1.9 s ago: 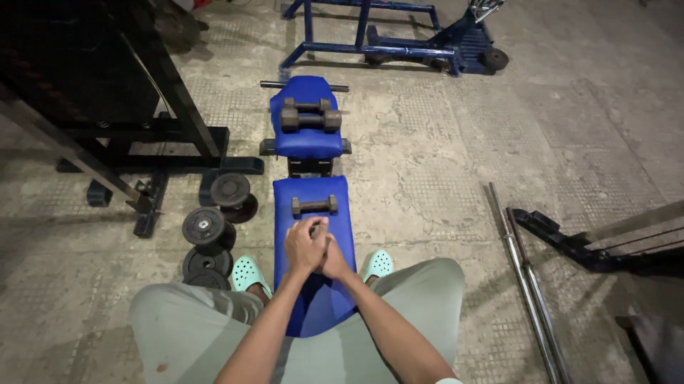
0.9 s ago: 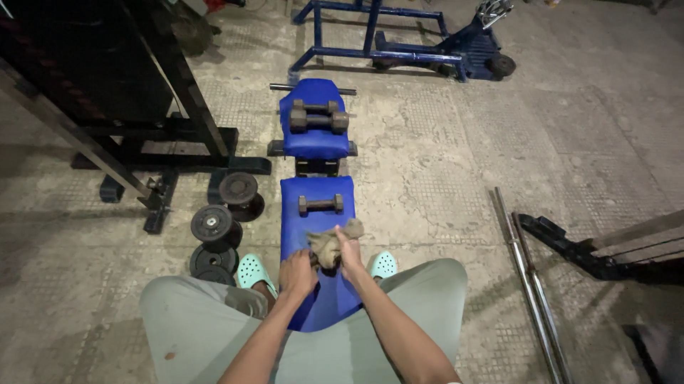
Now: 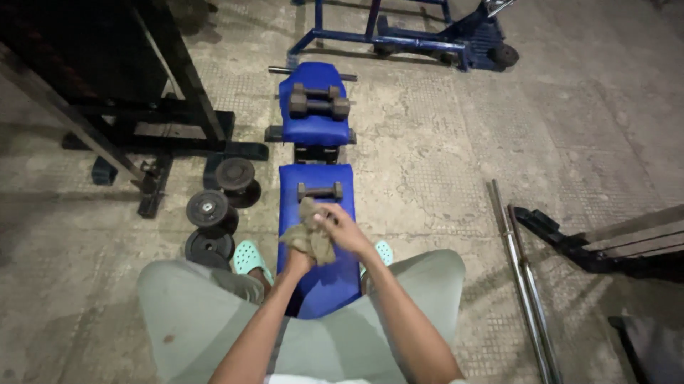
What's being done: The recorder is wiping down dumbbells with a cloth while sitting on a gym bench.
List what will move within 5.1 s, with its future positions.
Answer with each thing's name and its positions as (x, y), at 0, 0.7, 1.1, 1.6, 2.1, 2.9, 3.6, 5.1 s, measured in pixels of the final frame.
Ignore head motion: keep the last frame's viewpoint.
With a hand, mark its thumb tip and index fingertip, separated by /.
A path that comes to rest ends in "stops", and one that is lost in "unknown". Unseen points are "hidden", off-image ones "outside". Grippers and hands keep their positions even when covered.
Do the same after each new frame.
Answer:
left hand: (323, 241)/(321, 234) (339, 245)/(336, 228) (340, 245)/(340, 228) (336, 244)/(332, 227) (338, 238)/(338, 227) (340, 245)/(338, 234) (331, 238)/(330, 224) (333, 243)/(331, 227)
right hand: (317, 220)/(315, 208) (305, 231)/(312, 224) (307, 218)/(315, 220) (304, 225)/(308, 220) (317, 215)/(323, 216) (312, 220)/(314, 215) (317, 234)/(319, 222) (314, 242)/(310, 231)

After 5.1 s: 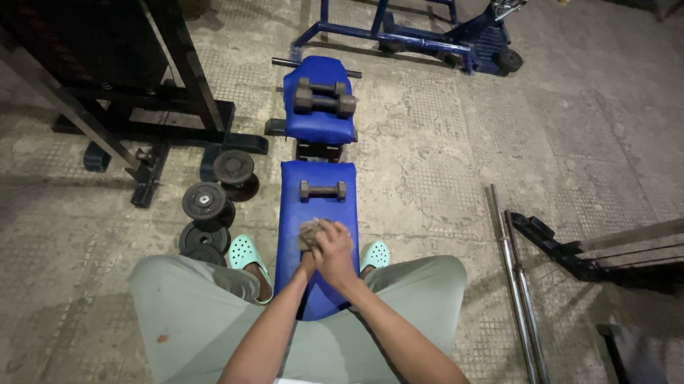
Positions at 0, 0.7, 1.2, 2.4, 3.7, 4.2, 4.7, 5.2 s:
olive-brown cloth: (311, 234) (315, 236) (316, 228) (315, 227) (314, 226) (311, 236) (309, 239) (355, 232)
small dark hex dumbbell: hidden hidden hidden (316, 246) (306, 179) (315, 181) stops
small dark hex dumbbell: (323, 191) (323, 191) (323, 191) (323, 191) (323, 206) (321, 221) stops
left hand: (332, 243)/(330, 227) (333, 241)/(333, 238) (331, 240)/(328, 227) (334, 240)/(332, 233) (301, 190)/(294, 174) (312, 193)/(322, 184) (316, 192)/(310, 166) (320, 231)/(323, 225)
right hand: (317, 243)/(314, 232) (313, 227)/(315, 227) (318, 232)/(325, 225) (320, 222)/(322, 219) (318, 216)/(318, 205) (315, 231)/(313, 223) (314, 233)/(314, 220) (359, 217)/(367, 209)

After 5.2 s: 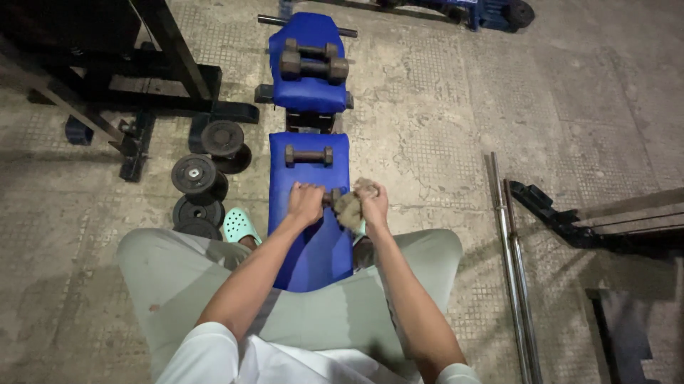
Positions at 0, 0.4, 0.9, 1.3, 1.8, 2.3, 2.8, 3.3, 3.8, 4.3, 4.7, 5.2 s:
olive-brown cloth: (353, 205) (333, 183) (319, 201) (305, 198) (307, 192) (311, 202) (315, 193) (312, 202) (314, 197) (321, 192) (307, 202) (316, 189)
left hand: (317, 203)/(320, 197) (330, 202)/(331, 187) (332, 212)/(340, 202) (332, 209)/(328, 192) (339, 206)/(339, 193) (341, 220)/(343, 203) (342, 211)/(341, 206) (338, 216)/(334, 199) (342, 216)/(343, 205) (338, 209)/(330, 199) (335, 213)/(337, 198) (336, 209)/(336, 204)
right hand: (357, 189)/(366, 182) (350, 168)/(349, 148) (332, 184)/(334, 168) (301, 203)/(309, 180) (311, 184)/(319, 182) (309, 215)/(315, 197) (321, 190)/(324, 186) (312, 219)/(316, 197) (320, 193)/(320, 185) (322, 204)/(331, 189) (312, 210)/(309, 192) (325, 196)/(324, 186)

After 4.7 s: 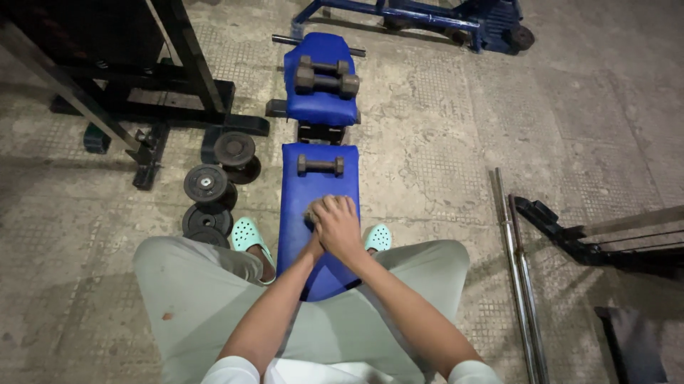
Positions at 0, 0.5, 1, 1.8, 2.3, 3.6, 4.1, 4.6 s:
olive-brown cloth: (313, 213) (321, 201) (315, 210) (336, 202) (318, 239) hidden hidden (315, 224)
small dark hex dumbbell: hidden (326, 222) (326, 222) (326, 222) (325, 215) (329, 206) (330, 209) (297, 219)
left hand: (339, 225)/(340, 210) (340, 221)/(340, 216) (336, 224)/(337, 208) (334, 230)/(328, 211) (342, 202)/(336, 192) (337, 200)/(339, 203) (340, 203)/(340, 203) (292, 200)/(294, 199)
right hand: (318, 221)/(315, 204) (330, 208)/(329, 198) (317, 227)/(313, 209) (342, 207)/(338, 209) (318, 245)/(326, 208) (306, 224)/(311, 214) (315, 221)/(321, 213) (311, 225)/(311, 205)

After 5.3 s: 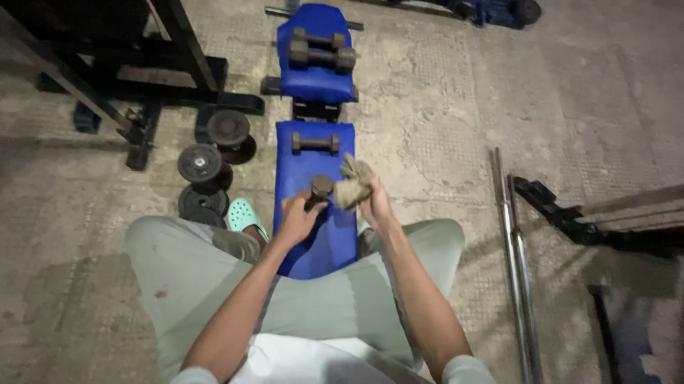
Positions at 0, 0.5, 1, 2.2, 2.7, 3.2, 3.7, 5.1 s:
olive-brown cloth: (354, 182) (314, 186) (315, 193) (323, 171) (320, 171) (351, 172) (311, 164) (338, 193)
left hand: (324, 205)/(313, 193) (338, 203)/(340, 189) (338, 200)/(339, 188) (348, 196)/(343, 186) (341, 195)/(338, 184) (340, 197)/(333, 179) (338, 195)/(335, 193) (329, 182)/(328, 182)
right hand: (362, 179)/(354, 166) (320, 189)/(319, 163) (310, 198)/(309, 182) (321, 167)/(329, 169) (320, 166)/(326, 170) (315, 174)/(318, 171) (310, 157)/(321, 168) (334, 177)/(334, 174)

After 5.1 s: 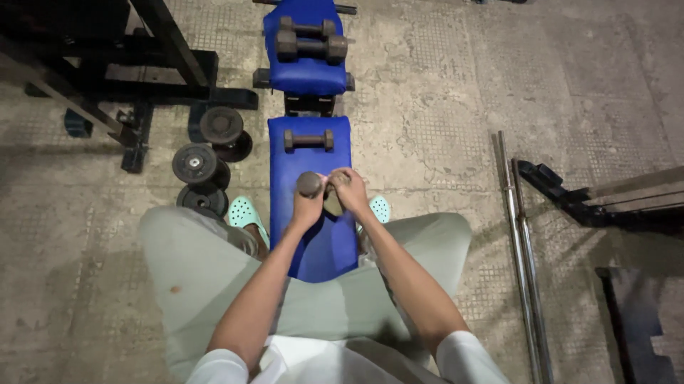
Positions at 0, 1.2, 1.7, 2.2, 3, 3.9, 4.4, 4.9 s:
olive-brown cloth: (335, 195) (311, 219) stops
small dark hex dumbbell: (309, 141) (310, 141) (362, 64) outside (438, 73) (450, 73) (428, 29) (368, 15)
small dark hex dumbbell: (310, 189) (278, 168) (295, 116) (337, 52) (340, 129) (348, 156) (361, 120) (344, 79)
left hand: (328, 180)/(327, 180) (287, 157)/(283, 160) (305, 105)/(302, 110) (353, 43)/(346, 44) (355, 128)/(339, 119) (344, 137)/(333, 132) (361, 111)/(348, 107) (344, 71)/(331, 72)
right hand: (333, 175)/(333, 172) (313, 168)/(310, 157) (346, 105)/(348, 116) (410, 44)/(410, 58) (375, 95)/(378, 102) (387, 105)/(384, 99) (382, 79)/(378, 76) (359, 68)/(347, 62)

